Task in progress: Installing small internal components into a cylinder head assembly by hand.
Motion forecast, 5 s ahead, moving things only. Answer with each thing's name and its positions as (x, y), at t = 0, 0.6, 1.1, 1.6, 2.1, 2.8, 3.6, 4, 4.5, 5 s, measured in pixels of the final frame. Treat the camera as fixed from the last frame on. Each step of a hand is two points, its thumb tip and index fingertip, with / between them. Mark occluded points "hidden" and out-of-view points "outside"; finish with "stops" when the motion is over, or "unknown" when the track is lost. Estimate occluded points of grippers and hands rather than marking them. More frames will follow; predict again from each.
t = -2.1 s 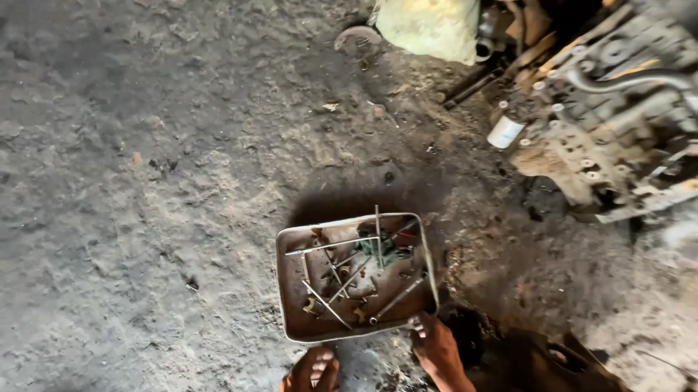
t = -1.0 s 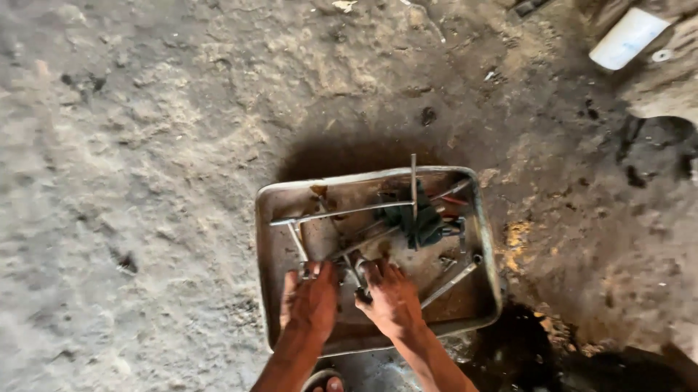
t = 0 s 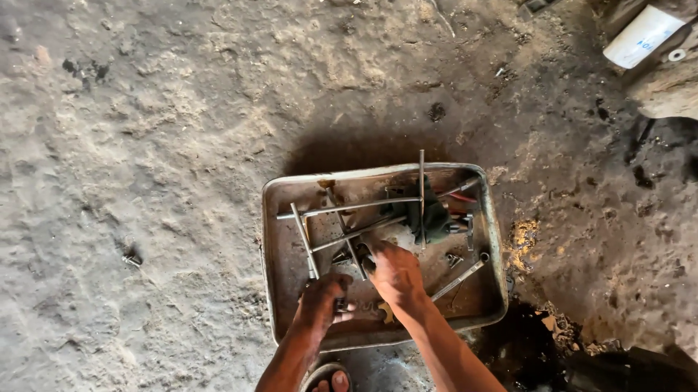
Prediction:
bunch of metal camshaft caps: (336, 301) (341, 298) (382, 310) (367, 350) outside outside outside outside outside outside
brass-colored camshaft bearing cap: (309, 295) (309, 295) (309, 295) (309, 295) (309, 295) (309, 295) (309, 295) (309, 295) (309, 295) (312, 309)
brass-colored camshaft bearing cap: (386, 313) (386, 313) (387, 313) (388, 314) (389, 314) (341, 312) (331, 361) outside outside outside
left hand: (340, 291)/(353, 278) (345, 268)/(361, 286) (388, 264)/(401, 280) (358, 313)/(375, 319) outside (225, 382)/(266, 371) (243, 376)/(273, 367) (255, 368)/(289, 359) (199, 368)/(236, 354) (189, 372)/(225, 358)
right hand: (400, 270)/(375, 258) (394, 286)/(415, 258) (383, 291)/(393, 273) (416, 325)/(407, 302) (391, 320)/(393, 299) (332, 314)/(336, 293) (325, 370)/(319, 333) outside (332, 298)/(305, 287) (311, 320)/(322, 302)

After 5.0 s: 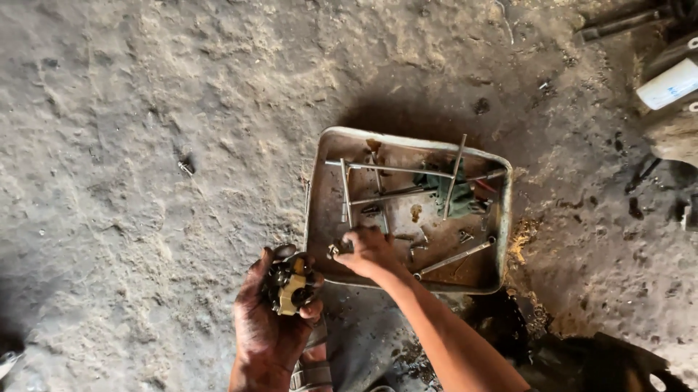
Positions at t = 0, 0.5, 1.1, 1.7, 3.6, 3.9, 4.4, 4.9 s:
bunch of metal camshaft caps: (288, 283) (337, 334) outside hidden outside outside outside outside
brass-colored camshaft bearing cap: (337, 250) (412, 286) outside hidden outside outside outside outside
brass-colored camshaft bearing cap: (290, 295) (334, 346) outside hidden hidden hidden hidden hidden
left hand: (265, 255)/(293, 253) (317, 281)/(346, 285) outside unknown
right hand: (336, 258)/(347, 246) (421, 286)/(425, 283) outside unknown

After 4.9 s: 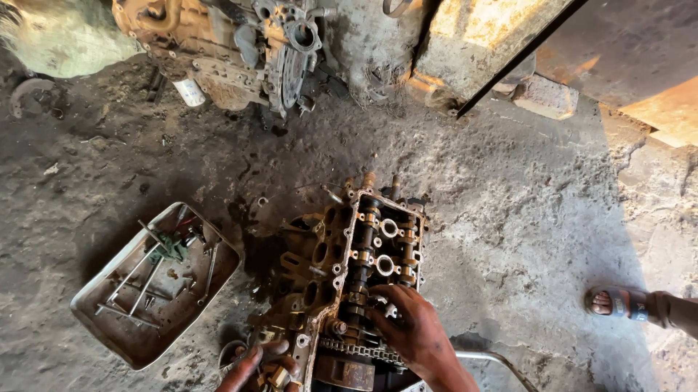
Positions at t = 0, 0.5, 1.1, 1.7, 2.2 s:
brass-colored camshaft bearing cap: (359, 299) (357, 299) (362, 290) (416, 232) (412, 233)
right hand: (370, 316)/(369, 293) (371, 315)/(366, 296) (375, 308)/(355, 283) (429, 233)/(419, 207) (427, 252)/(420, 211)

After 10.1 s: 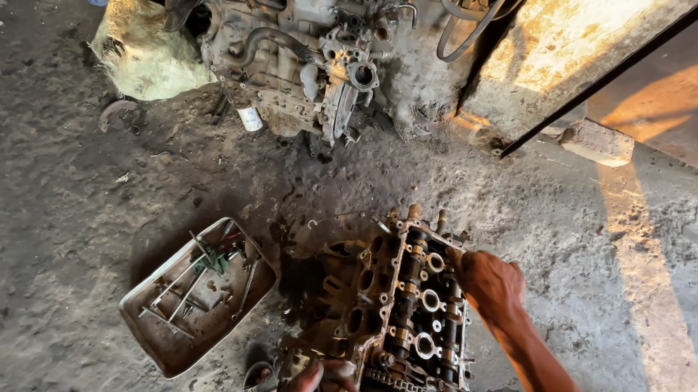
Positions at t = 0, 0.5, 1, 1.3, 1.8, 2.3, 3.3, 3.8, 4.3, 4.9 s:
bunch of metal camshaft caps: (330, 387) (364, 362) (377, 357) (383, 363) (367, 382) (368, 386) (364, 391) outside outside outside
oily camshaft bearing cap: hidden hidden (407, 326) (416, 320) (448, 271) (437, 260) (439, 256) (421, 244) stops
left hand: (317, 362)/(347, 368) (345, 321)/(382, 317) (361, 316)/(398, 317) (361, 317)/(398, 317) (340, 350)/(375, 346) (343, 356)/(378, 352) (342, 354)/(377, 355) unknown
right hand: (449, 254)/(473, 281) (380, 359)/(381, 332) (399, 344)/(393, 323) (420, 329)/(407, 321) (444, 274)/(440, 252) (429, 281)/(433, 262) (436, 274)/(440, 255) (423, 256)/(427, 244) stops

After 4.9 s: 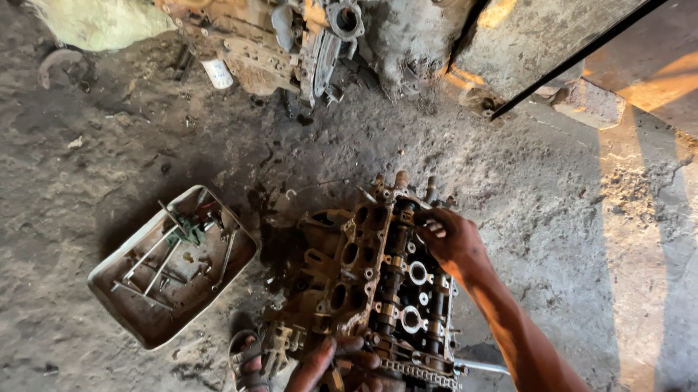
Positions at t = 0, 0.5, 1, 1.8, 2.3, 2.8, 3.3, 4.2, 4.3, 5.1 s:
bunch of metal camshaft caps: (344, 377) (346, 369) (340, 369) (338, 366) (337, 364) (359, 355) (365, 356) (374, 352) (380, 346) (389, 339)
oily camshaft bearing cap: hidden hidden hidden hidden hidden hidden hidden (464, 294) (461, 290) (444, 281)
left hand: (323, 342)/(358, 345) (323, 341)/(358, 341) (319, 342)/(357, 342) (314, 343)/(348, 342) (319, 336)/(352, 339) (331, 315)/(374, 315) (347, 306)/(388, 309) (365, 302)/(404, 309) (375, 297)/(411, 303) (385, 291)/(415, 297)
right hand: (417, 232)/(415, 220) (426, 231)/(424, 219) (426, 230)/(424, 230) (414, 224)/(426, 240) (413, 222)/(424, 238) (411, 271)/(413, 263) outside/(371, 364) (471, 308)/(473, 292) (470, 305)/(470, 288) (452, 290)/(448, 272)

